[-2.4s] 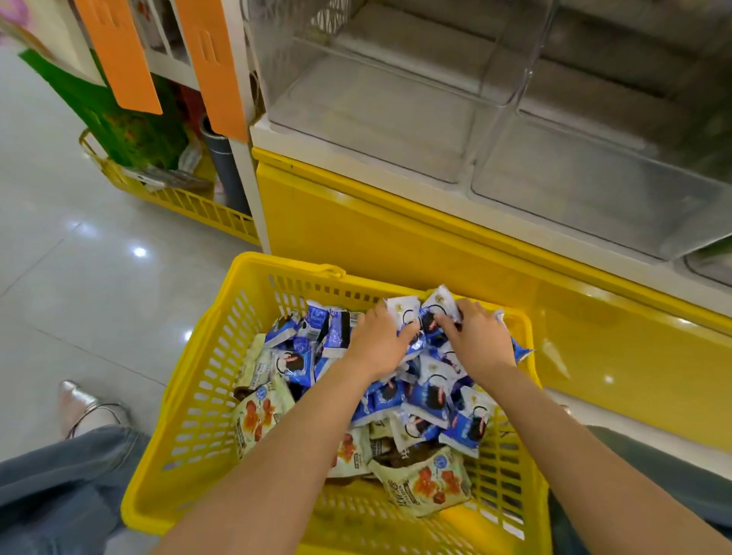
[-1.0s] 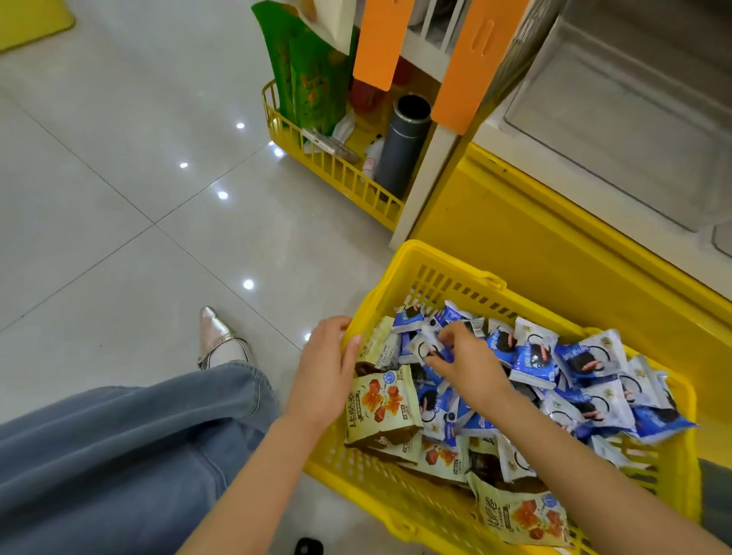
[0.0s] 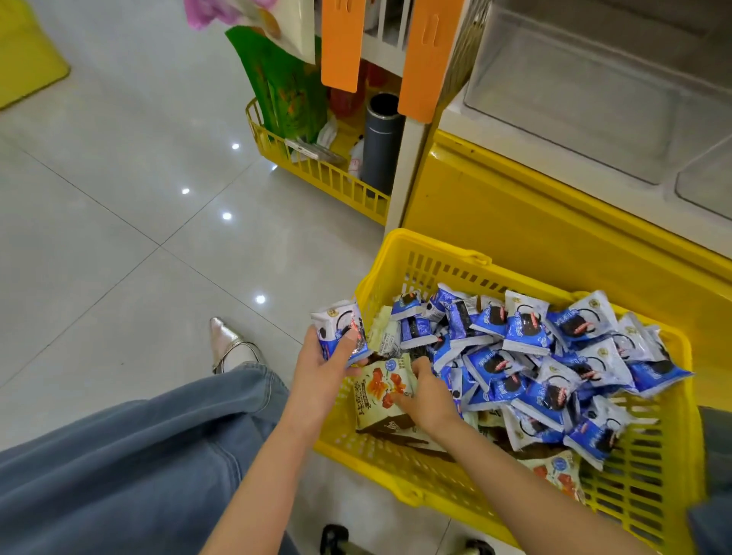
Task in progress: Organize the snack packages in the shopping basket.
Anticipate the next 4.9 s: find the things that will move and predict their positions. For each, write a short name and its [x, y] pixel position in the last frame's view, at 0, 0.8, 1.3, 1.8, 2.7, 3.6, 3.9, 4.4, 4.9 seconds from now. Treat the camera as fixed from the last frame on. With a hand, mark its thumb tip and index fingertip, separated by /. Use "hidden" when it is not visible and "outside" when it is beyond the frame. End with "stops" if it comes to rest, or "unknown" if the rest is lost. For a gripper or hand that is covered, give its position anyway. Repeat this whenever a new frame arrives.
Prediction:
blue and white cookie packet: [341, 330] [368, 340] [430, 355] [412, 349] [387, 338] [466, 311] [473, 311] [487, 332] [510, 457]
blue and white cookie packet: [526, 323] [526, 323] [526, 323] [526, 323] [526, 323] [512, 325] [512, 318] [547, 335] [543, 464]
cream and brown pizza roll bag: [555, 475] [555, 475] [532, 477] [543, 479] [541, 412] stops
left hand: [353, 326]/[348, 312] [382, 339]/[377, 325] [442, 355]/[434, 343] [423, 351]/[411, 329] [372, 338]/[374, 317] [459, 299]/[445, 301] [479, 309]/[449, 308] [523, 333]/[466, 306] [525, 477]/[496, 424]
right hand: [390, 393]/[406, 370] [463, 395]/[463, 389] [554, 483]/[565, 459] [550, 460]/[571, 470] [403, 332]/[387, 345] [501, 334]/[527, 315] [503, 316]/[525, 317] [547, 330]/[543, 324] [539, 459]/[542, 448]

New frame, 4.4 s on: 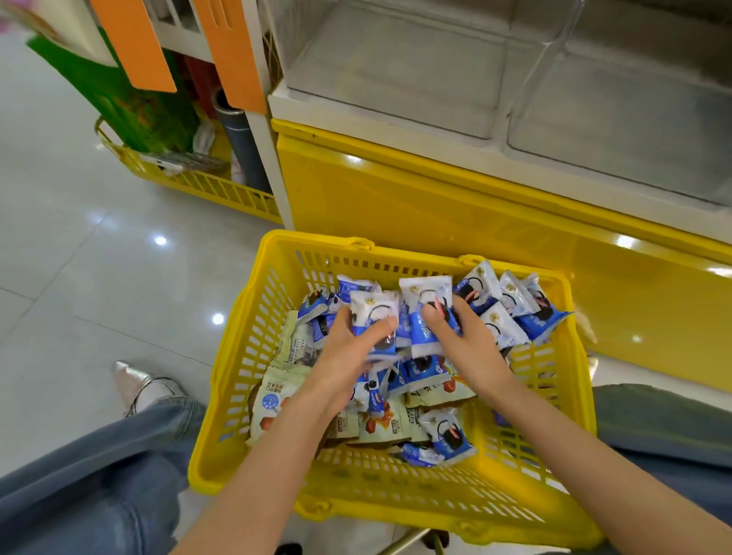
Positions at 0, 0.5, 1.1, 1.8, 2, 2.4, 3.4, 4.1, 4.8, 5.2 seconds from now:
blue and white cookie packet: [375, 320] [431, 433] [398, 441] hidden hidden hidden hidden hidden hidden hidden
blue and white cookie packet: [428, 311] [463, 432] [444, 435] hidden hidden hidden hidden hidden hidden hidden
blue and white cookie packet: [501, 327] [501, 327] [481, 335] [465, 422] [458, 444] [437, 431] [437, 431] hidden hidden hidden
blue and white cookie packet: [399, 347] [399, 347] [410, 344] [422, 421] [413, 438] [372, 442] stops
bunch of blue cookie packets: hidden [354, 304] [354, 304] [354, 304] [354, 304] [353, 304] [414, 325] [415, 364] hidden hidden
blue and white cookie packet: hidden hidden hidden hidden hidden hidden hidden hidden [344, 350] [370, 287]
left hand: [402, 316]/[359, 296] [445, 450]/[417, 404] [418, 349]/[398, 318] [430, 443]/[421, 402] [422, 443]/[419, 400] [338, 301]/[318, 283] [423, 334]/[405, 298] [395, 343]/[400, 318] [235, 315]/[245, 308] [318, 323]/[310, 301]
right hand: [423, 308]/[431, 298] [459, 427]/[463, 415] [474, 325]/[519, 272] [450, 445]/[453, 394] [451, 430]/[453, 387] [370, 312]/[384, 279] [418, 346]/[427, 320] [431, 353]/[441, 309] [336, 359]/[354, 335] [363, 304]/[367, 288]

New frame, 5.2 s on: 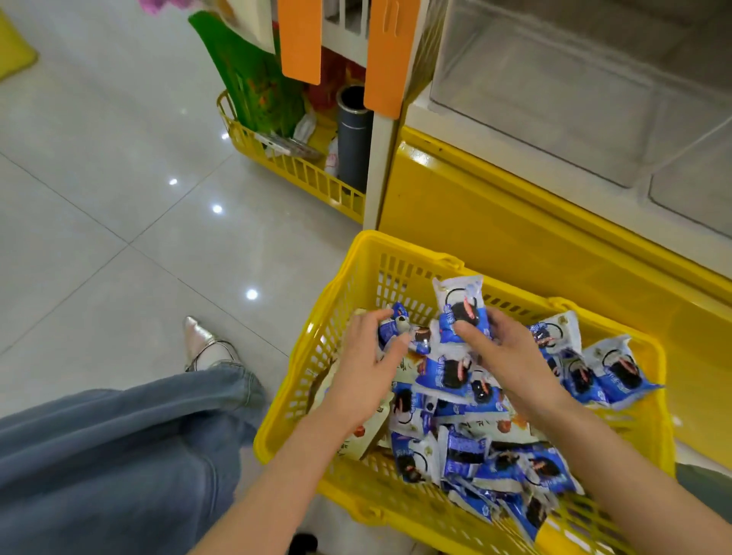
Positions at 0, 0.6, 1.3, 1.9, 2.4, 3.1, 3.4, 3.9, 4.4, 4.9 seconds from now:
cream and brown pizza roll bag: hidden hidden [407, 363] [407, 363] [407, 363] [407, 363] [407, 363] [407, 363] [404, 358] [420, 331]
blue and white cookie packet: [461, 307] [394, 325] [298, 269] [413, 344] [512, 480] hidden hidden hidden hidden hidden
blue and white cookie packet: [395, 323] [394, 322] [393, 322] [464, 366] [551, 480] hidden hidden hidden hidden hidden
blue and white cookie packet: hidden hidden hidden hidden [430, 349] [408, 339] [387, 287] [310, 282] [314, 281] [389, 342]
left hand: [407, 330]/[400, 307] [403, 324]/[399, 302] [318, 276]/[298, 261] [429, 366]/[410, 331] [519, 488]/[514, 430] [332, 309]/[331, 310] [326, 279]/[320, 268] [317, 272]/[312, 266] [323, 275]/[317, 268] [408, 353]/[404, 337]
right hand: [453, 322]/[454, 306] [396, 345]/[400, 317] [378, 337]/[404, 315] [447, 382]/[459, 339] [564, 471]/[543, 409] [409, 348]/[414, 319] [384, 303]/[401, 278] [403, 337]/[405, 320] [399, 359]/[413, 327] [416, 333]/[425, 331]

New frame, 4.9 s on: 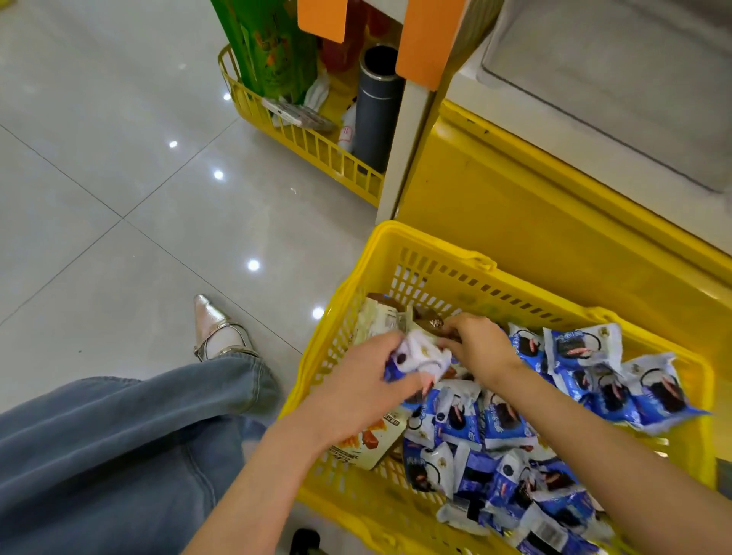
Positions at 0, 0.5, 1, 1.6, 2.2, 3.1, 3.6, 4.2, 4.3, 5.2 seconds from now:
cream and brown pizza roll bag: [440, 334] [505, 341] [348, 277] [334, 248] [340, 269] [317, 311] [354, 232] [363, 240] [366, 241] [365, 449]
cream and brown pizza roll bag: [381, 318] [381, 318] [381, 318] [395, 319] [410, 324] [359, 439] [356, 423] [356, 423] [356, 423] hidden
blue and white cookie packet: [416, 362] [463, 473] hidden hidden hidden hidden hidden hidden hidden hidden
blue and white cookie packet: hidden [405, 364] [405, 364] [405, 364] [405, 364] [405, 360] [404, 358] [408, 356] [409, 345] [561, 486]
left hand: [436, 372]/[432, 354] [485, 465]/[473, 415] [350, 292]/[331, 261] [336, 265]/[322, 245] [342, 288]/[323, 260] [308, 328]/[297, 285] [350, 239]/[331, 232] [355, 251]/[341, 238] [359, 251]/[344, 238] [356, 415]/[350, 385]
right hand: [435, 335]/[444, 333] [532, 317]/[542, 330] [436, 311]/[433, 293] [396, 324]/[410, 302] [419, 309]/[432, 313] [375, 364]/[370, 338] [400, 350]/[402, 321] [407, 363]/[400, 333] [408, 352]/[408, 323] [553, 500]/[553, 437]

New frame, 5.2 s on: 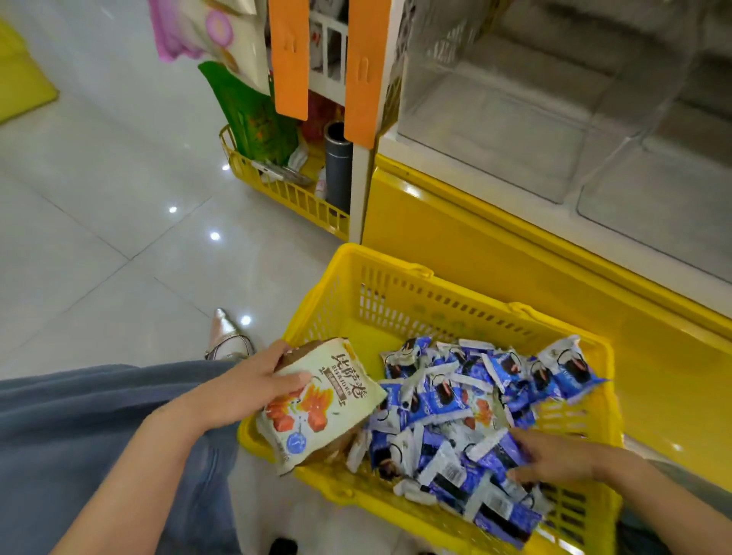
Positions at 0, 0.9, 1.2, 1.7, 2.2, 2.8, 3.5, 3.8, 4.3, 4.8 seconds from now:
cream and brown pizza roll bag: [320, 403] [307, 390] stops
blue and white cookie packet: [570, 368] [570, 368] [570, 368] [570, 368] [570, 368] [561, 364] [537, 457] [513, 474] stops
blue and white cookie packet: hidden [418, 343] [415, 346] [453, 350] [470, 427] [463, 424] hidden hidden hidden hidden
blue and white cookie packet: hidden [465, 356] [471, 357] [496, 359] [514, 491] [514, 491] [514, 491] hidden hidden hidden
blue and white cookie packet: hidden hidden hidden hidden hidden hidden [551, 382] [551, 382] [531, 375] [548, 367]
left hand: [314, 377]/[312, 361] [416, 346]/[402, 335] [414, 353]/[403, 341] [450, 350]/[451, 345] [474, 397]/[465, 376] [450, 382]/[437, 366] [487, 482]/[486, 448] [462, 366]/[460, 351] [459, 349]/[430, 345] [463, 358]/[427, 336]
right hand: [493, 465]/[498, 422] [451, 373]/[448, 347] [469, 375]/[460, 345] [491, 351]/[492, 340] [528, 403]/[536, 375] [550, 364]/[562, 346] [532, 445]/[527, 414] [535, 380]/[548, 355] [524, 380]/[537, 353] [534, 371]/[549, 339]

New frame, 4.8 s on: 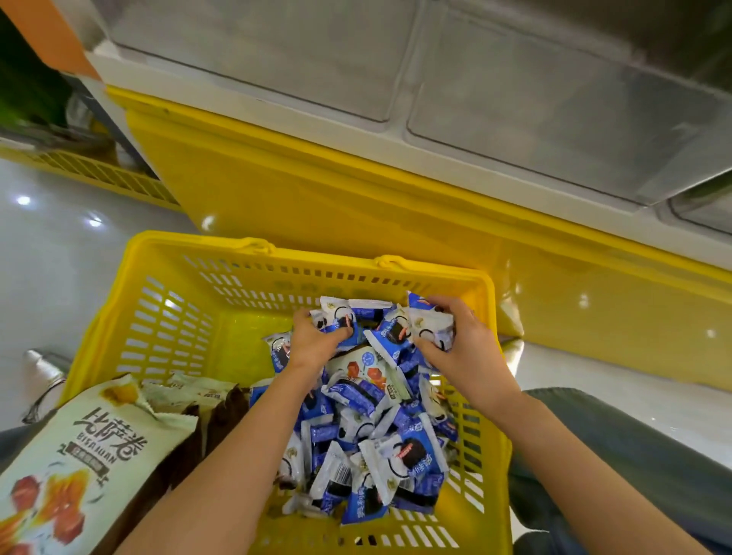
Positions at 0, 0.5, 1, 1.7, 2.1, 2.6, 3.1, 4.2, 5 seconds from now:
cream and brown pizza roll bag: [86, 475] [86, 475] [86, 475] [86, 475] [86, 475] [86, 475] [86, 475] [86, 475] [104, 495]
blue and white cookie packet: [339, 326] [336, 410] [353, 504] [334, 515] hidden hidden hidden hidden hidden
blue and white cookie packet: [429, 324] [413, 491] [420, 490] [405, 495] hidden hidden hidden hidden hidden
blue and white cookie packet: [280, 350] [280, 350] [280, 350] [280, 350] [280, 350] [273, 363] [172, 327] [397, 430] [316, 484]
left hand: [351, 327]/[311, 309] [351, 418]/[316, 355] [356, 522]/[349, 433] [179, 324]/[182, 271] [128, 300]/[135, 310] [124, 291]/[139, 303] [111, 272]/[113, 249] [302, 422]/[282, 376] [78, 423]/[80, 395]
right hand: [414, 334]/[426, 291] [391, 500]/[395, 459] [438, 468]/[458, 476] [328, 374]/[318, 338] [289, 332]/[285, 317] [275, 355]/[282, 351] [207, 292]/[226, 293] [409, 393]/[410, 398] [94, 482]/[117, 438]

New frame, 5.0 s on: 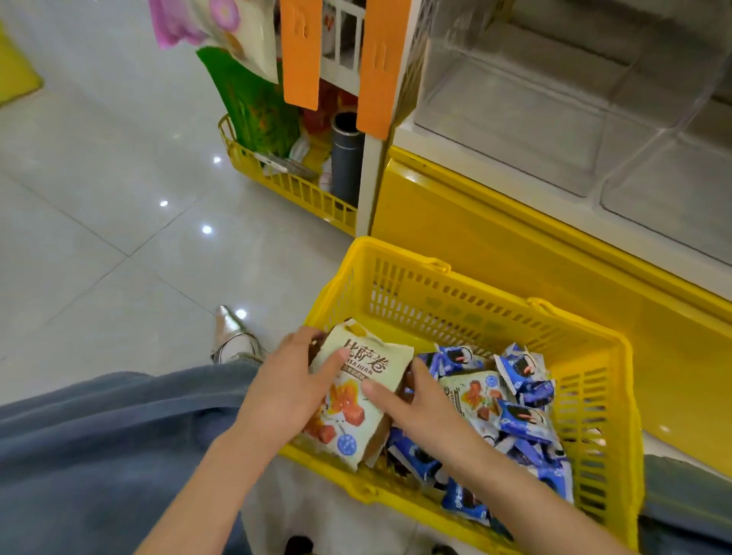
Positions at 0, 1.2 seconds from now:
cream and brown pizza roll bag: [355, 395] [362, 317]
left hand: [346, 342]/[330, 330] [329, 294]/[327, 309]
right hand: [361, 380]/[375, 357] [403, 371]/[412, 343]

